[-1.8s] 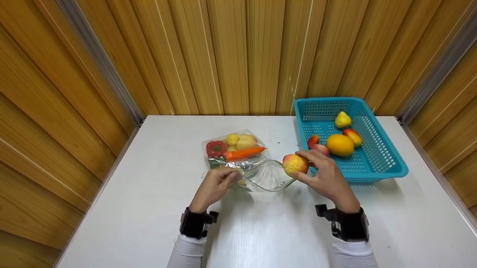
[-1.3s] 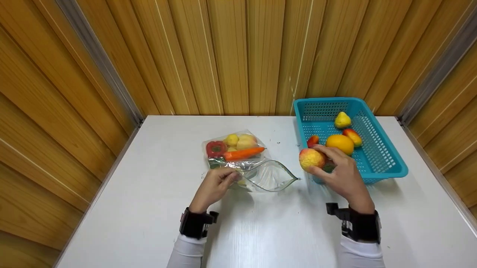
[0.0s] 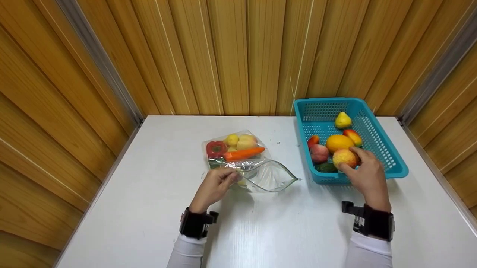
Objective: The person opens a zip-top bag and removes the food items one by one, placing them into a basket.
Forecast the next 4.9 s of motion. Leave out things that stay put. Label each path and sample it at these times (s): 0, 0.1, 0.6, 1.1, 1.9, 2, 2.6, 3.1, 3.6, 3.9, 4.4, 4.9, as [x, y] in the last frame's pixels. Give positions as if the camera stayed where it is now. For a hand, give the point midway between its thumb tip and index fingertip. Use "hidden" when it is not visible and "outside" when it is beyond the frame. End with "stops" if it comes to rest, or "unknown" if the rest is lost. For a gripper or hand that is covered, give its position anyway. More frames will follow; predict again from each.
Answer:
right hand: [350, 157] [352, 157] [353, 161] [352, 162] [299, 163] [291, 167] [261, 185] [255, 182] [249, 183] [240, 183] [242, 181] [249, 174]

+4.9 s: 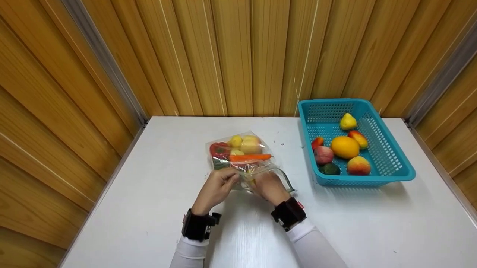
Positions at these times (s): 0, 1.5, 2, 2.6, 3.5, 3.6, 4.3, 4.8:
yellow pear: [250, 179] [263, 179] [268, 177] [273, 177] [286, 174] [289, 172] [326, 158] [345, 155]
right hand: [253, 175] [266, 180] [270, 178] [275, 180] [287, 177] [289, 175] [328, 158] [349, 153]

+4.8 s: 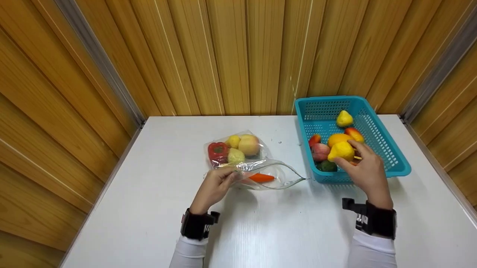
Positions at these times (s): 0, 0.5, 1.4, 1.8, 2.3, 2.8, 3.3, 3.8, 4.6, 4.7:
yellow pear: [341, 152] [346, 155] [343, 165] stops
right hand: [346, 150] [350, 153] [351, 158] [350, 158] [325, 153] [292, 172] [274, 183] [271, 181] [264, 182] [265, 185]

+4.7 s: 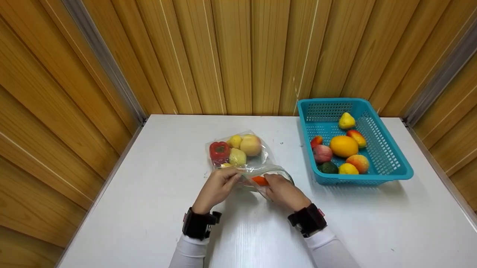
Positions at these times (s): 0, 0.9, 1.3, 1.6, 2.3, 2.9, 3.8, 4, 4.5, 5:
orange carrot with green top: [259, 180] [257, 184] [257, 182] [257, 180] [262, 178] [282, 176] [317, 163] [325, 158] [335, 142] [344, 138]
right hand: [266, 186] [270, 192] [272, 190] [271, 185] [283, 175] [306, 168] [353, 155] [361, 152] [370, 147] [370, 147]

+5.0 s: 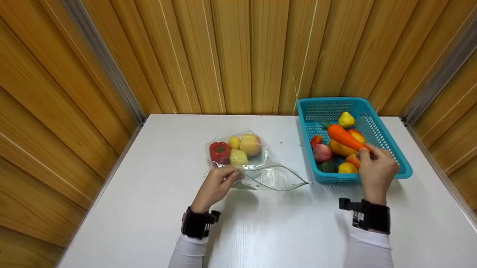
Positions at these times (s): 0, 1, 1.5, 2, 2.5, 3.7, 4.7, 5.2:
orange carrot with green top: [344, 138] [329, 143] [328, 144] stops
right hand: [369, 146] [349, 157] [343, 156] [324, 154] [297, 168] [263, 180] [237, 173] [235, 175]

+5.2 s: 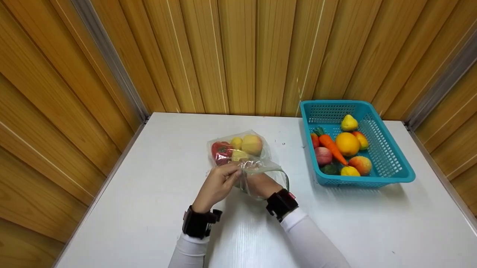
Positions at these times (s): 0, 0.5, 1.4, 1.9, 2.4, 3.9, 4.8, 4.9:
yellow lemon: hidden hidden hidden hidden [249, 180] [269, 179] [277, 180] [278, 180]

